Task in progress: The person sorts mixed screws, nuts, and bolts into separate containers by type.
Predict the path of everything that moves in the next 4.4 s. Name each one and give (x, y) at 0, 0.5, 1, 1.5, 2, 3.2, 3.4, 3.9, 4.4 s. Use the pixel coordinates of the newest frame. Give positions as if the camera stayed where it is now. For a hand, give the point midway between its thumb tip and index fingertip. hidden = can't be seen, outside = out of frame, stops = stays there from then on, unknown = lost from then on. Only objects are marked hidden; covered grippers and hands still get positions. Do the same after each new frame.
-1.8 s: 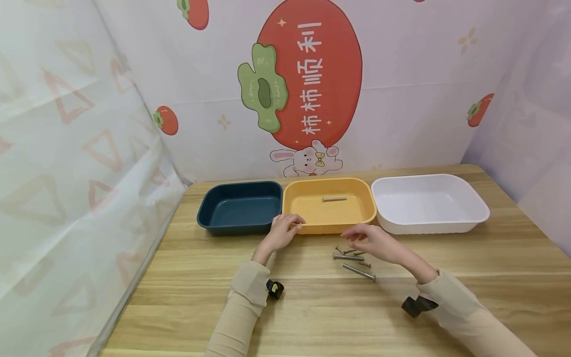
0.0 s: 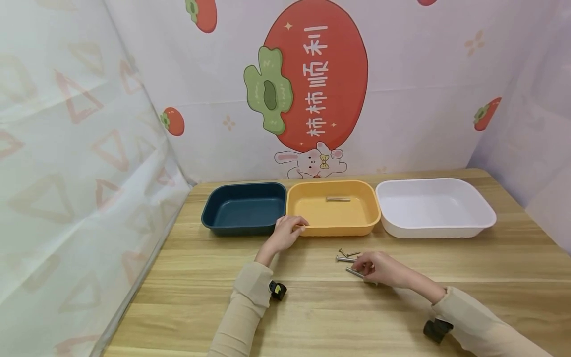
long silver bolt: (361, 275) (361, 276) (360, 274) (355, 263) (355, 252) (349, 228) (347, 225) (345, 220) (344, 217)
right hand: (360, 276) (359, 278) (357, 274) (353, 264) (353, 252) (349, 228) (347, 225) (344, 220) (344, 211)

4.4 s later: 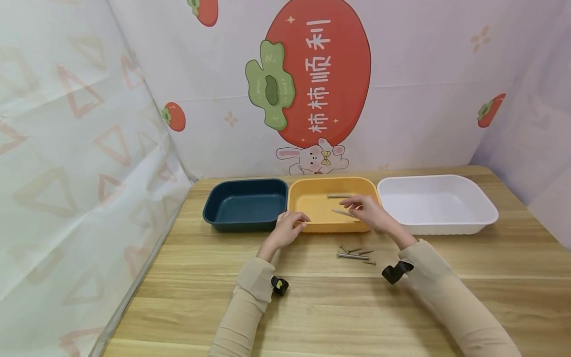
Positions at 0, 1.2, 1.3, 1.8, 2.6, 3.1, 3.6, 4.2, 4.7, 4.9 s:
long silver bolt: (345, 213) (346, 198) stops
right hand: (346, 208) (350, 230) (350, 233) (351, 244) (351, 254) (351, 256) (350, 259) (349, 258) (349, 255) (348, 252)

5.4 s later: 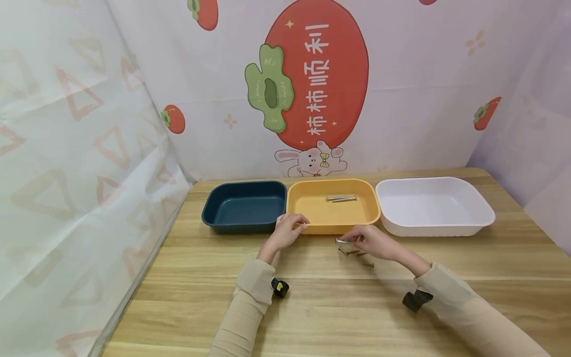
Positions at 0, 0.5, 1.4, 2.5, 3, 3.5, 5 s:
long silver bolt: (351, 243) (348, 227) (346, 216) (352, 206) stops
left hand: (308, 226) (309, 226) (309, 226) (321, 224) (341, 242) (348, 246) (344, 254)
right hand: (348, 243) (346, 228) (344, 216) (375, 215) (410, 216) (440, 221) (454, 225)

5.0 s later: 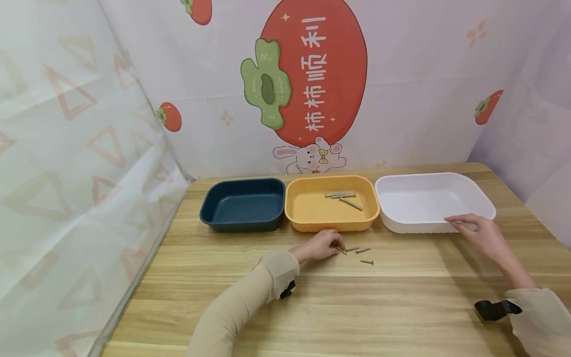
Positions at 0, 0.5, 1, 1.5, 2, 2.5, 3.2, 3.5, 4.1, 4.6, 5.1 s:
short metal screw: (342, 250) (342, 254) (343, 246) (352, 243) (362, 238) (379, 230) (394, 219) (397, 217) (400, 213) (392, 207) (392, 207)
left hand: (343, 252) (343, 255) (346, 250) (353, 245) (363, 238) (380, 231) (393, 220) (397, 218) (400, 213) (398, 216) (395, 225)

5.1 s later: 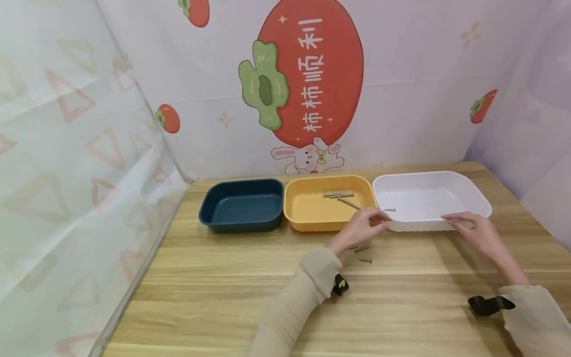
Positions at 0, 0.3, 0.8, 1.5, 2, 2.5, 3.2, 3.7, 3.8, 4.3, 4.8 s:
short metal screw: (350, 248) (350, 248) (350, 248) (350, 248) (350, 248) (351, 248) (352, 247) (352, 247) (353, 246) (352, 245) (362, 241)
left hand: (392, 223) (386, 229) (373, 240) (356, 244) (352, 247) (354, 251) (353, 251) (355, 249) (355, 248) (355, 244) (362, 243)

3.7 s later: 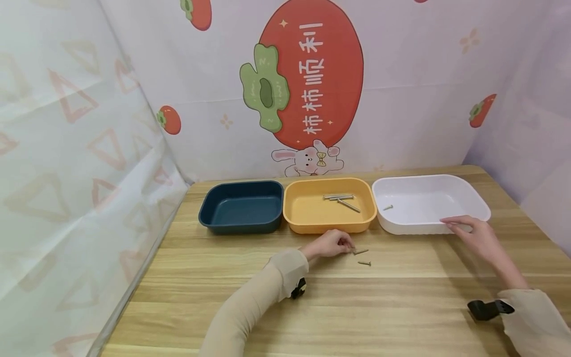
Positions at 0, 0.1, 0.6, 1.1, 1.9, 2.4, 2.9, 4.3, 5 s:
short metal screw: (352, 249) (352, 248) (351, 247) (361, 243) (384, 230) (394, 221) (398, 213) (416, 202) (416, 202)
left hand: (354, 251) (354, 250) (354, 247) (361, 245) (385, 232) (393, 224) (397, 217) (393, 228) (378, 244)

